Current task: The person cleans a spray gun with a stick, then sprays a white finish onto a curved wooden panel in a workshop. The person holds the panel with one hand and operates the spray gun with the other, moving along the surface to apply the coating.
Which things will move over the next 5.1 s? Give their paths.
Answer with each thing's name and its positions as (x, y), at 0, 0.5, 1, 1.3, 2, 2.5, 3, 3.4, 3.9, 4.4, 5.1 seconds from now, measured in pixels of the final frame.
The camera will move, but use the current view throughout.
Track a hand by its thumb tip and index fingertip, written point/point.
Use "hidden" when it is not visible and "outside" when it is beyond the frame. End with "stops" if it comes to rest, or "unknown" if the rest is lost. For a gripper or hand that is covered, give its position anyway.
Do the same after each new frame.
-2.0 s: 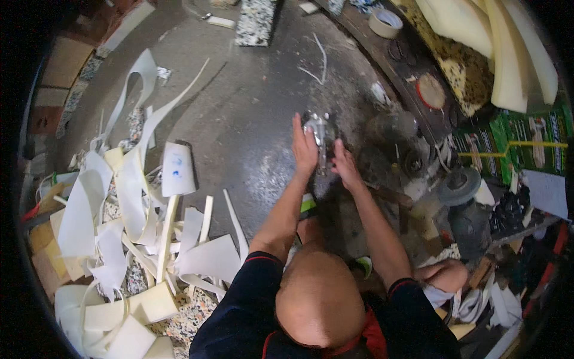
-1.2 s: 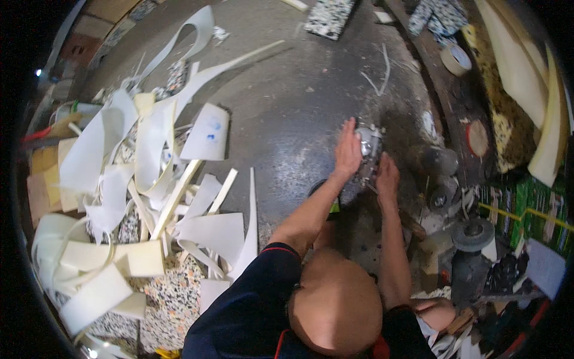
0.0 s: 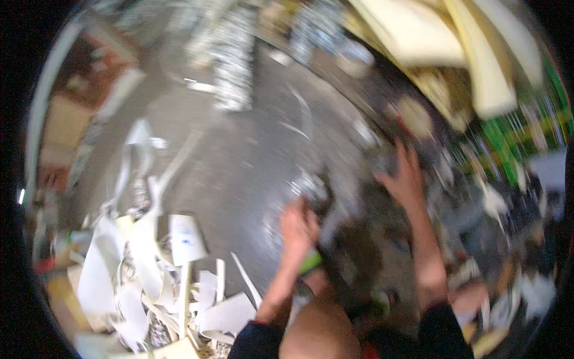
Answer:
metal spray gun: (308, 191) (308, 183) (308, 181) (311, 180) (308, 179) (300, 176) (285, 175) stops
clear plastic jar: (387, 165) (387, 166) (396, 193) (384, 214) (358, 203) stops
white toothbrush: hidden hidden hidden (375, 164) (394, 176) (390, 188) (390, 179) (288, 178) (288, 204) (287, 205) (296, 180)
left hand: (309, 212)/(302, 196) (303, 198)/(307, 180) (310, 185)/(302, 175) (307, 175)/(294, 172) (306, 182)/(293, 172) (298, 176)/(282, 170) (273, 159)/(263, 162) (266, 157)/(262, 161) (270, 160)/(265, 163) stops
right hand: (381, 175)/(402, 140) (387, 174)/(402, 142) (401, 216)/(416, 173) (374, 225)/(389, 194) (401, 181)/(411, 183) (396, 207)/(401, 195) (390, 191)/(390, 184) (287, 185)/(280, 183) (284, 192)/(279, 192) (285, 194)/(281, 194) (296, 188)/(290, 188)

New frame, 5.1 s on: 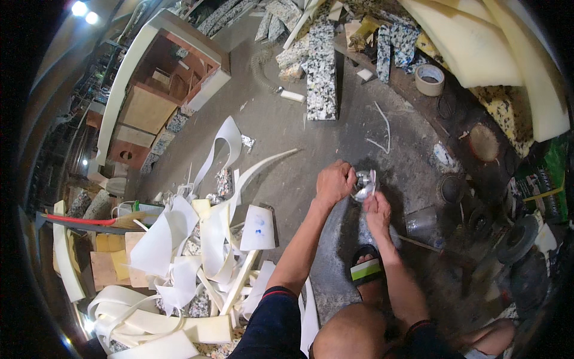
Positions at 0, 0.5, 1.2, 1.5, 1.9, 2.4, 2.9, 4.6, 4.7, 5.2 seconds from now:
white toothbrush: (372, 192) (371, 198) (366, 219) (371, 216) (371, 198) (369, 213) (366, 207) (392, 184) (394, 181) (370, 198)
right hand: (371, 199)/(365, 199) (371, 197)/(371, 196) (364, 205)/(361, 207) (367, 200)/(362, 203) (368, 198)/(363, 200) (365, 200)/(360, 203) (364, 199)/(359, 202) (394, 191)/(394, 190) (395, 191)/(397, 191) (368, 200)/(362, 203)

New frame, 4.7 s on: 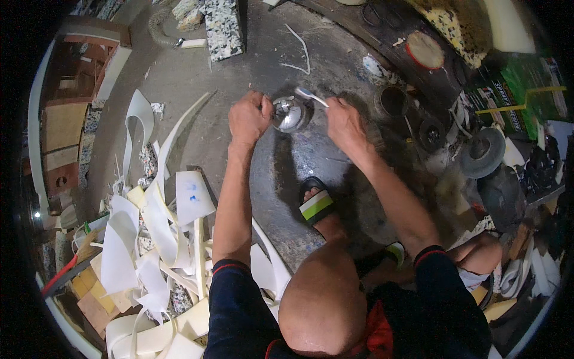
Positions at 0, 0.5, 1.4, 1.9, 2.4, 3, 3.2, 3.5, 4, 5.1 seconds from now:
white toothbrush: (322, 101) (298, 126) (299, 129) (302, 144) (302, 141) (312, 112) (312, 108) (309, 106) (308, 113) (301, 105)
right hand: (326, 112)/(327, 112) (295, 129)/(289, 134) (293, 128)/(287, 133) (293, 130)/(287, 135) (294, 131)/(290, 137) (317, 120)/(317, 118) (320, 117)/(322, 115) (317, 118)/(318, 117) (314, 124)/(309, 115) (316, 120)/(305, 102)

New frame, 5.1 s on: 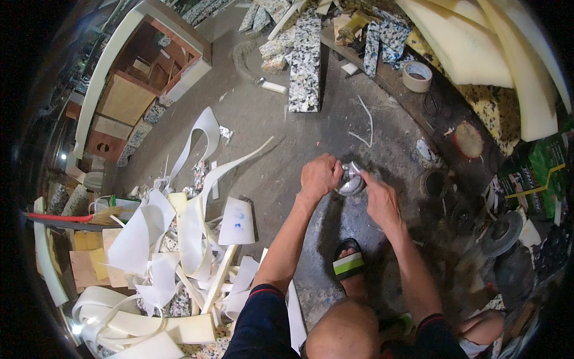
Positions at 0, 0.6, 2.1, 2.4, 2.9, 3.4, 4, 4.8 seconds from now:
white toothbrush: (361, 174) (367, 190) (351, 203) (345, 209) (343, 212) (342, 216) (355, 185) (360, 168)
right hand: (370, 190)/(365, 173) (367, 198)/(365, 178) (350, 192)/(355, 177) (346, 195)/(352, 181) (345, 194)/(352, 181) (344, 201)/(351, 185) (363, 196)/(359, 178) (370, 192)/(364, 174)

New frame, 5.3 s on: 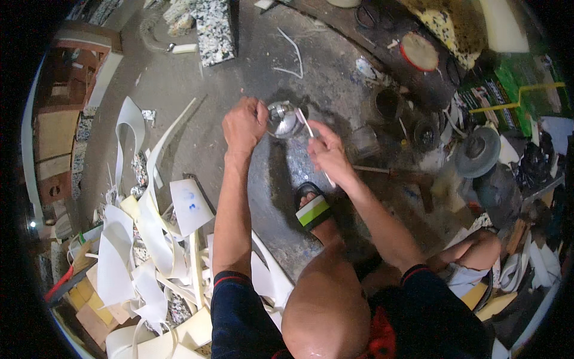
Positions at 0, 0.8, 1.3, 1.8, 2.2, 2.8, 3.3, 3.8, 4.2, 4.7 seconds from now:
white toothbrush: (315, 144) (295, 136) (295, 135) (304, 154) (296, 134) (298, 106) (313, 108) (308, 109) (301, 140) (293, 139)
left hand: (262, 103)/(256, 109) (260, 100)/(254, 108) (260, 102)/(254, 110) (260, 102)/(255, 109) (259, 103)/(254, 109) (262, 103)/(256, 109) (262, 104)/(257, 109) (263, 103)/(256, 108) (262, 103)/(257, 105) (260, 102)/(260, 98)
right hand: (306, 138)/(301, 122) (293, 136)/(292, 117) (293, 135)/(292, 116) (293, 135)/(292, 117) (294, 131)/(291, 112) (322, 123)/(308, 106) (326, 119)/(316, 105) (315, 120)/(309, 108) (299, 139)/(294, 132) (290, 129)/(286, 123)

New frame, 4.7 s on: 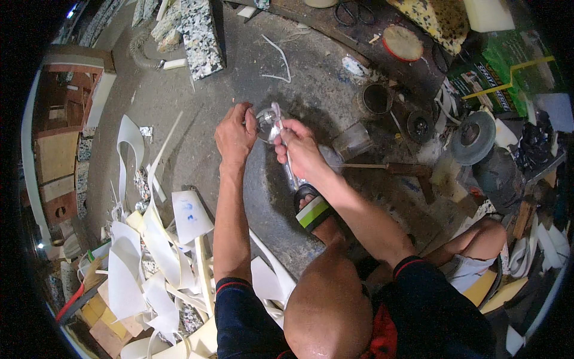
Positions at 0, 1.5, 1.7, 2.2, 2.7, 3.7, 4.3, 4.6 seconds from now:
white toothbrush: (284, 144) (272, 113) (280, 113) (282, 120) (272, 108) (297, 155) (286, 162) (283, 154)
right hand: (281, 134)/(277, 129) (291, 125)/(281, 115) (295, 124)/(284, 113) (294, 126)/(283, 114) (293, 124)/(284, 112) (287, 135)/(284, 124) (280, 139)/(279, 130) (279, 133)/(282, 123)

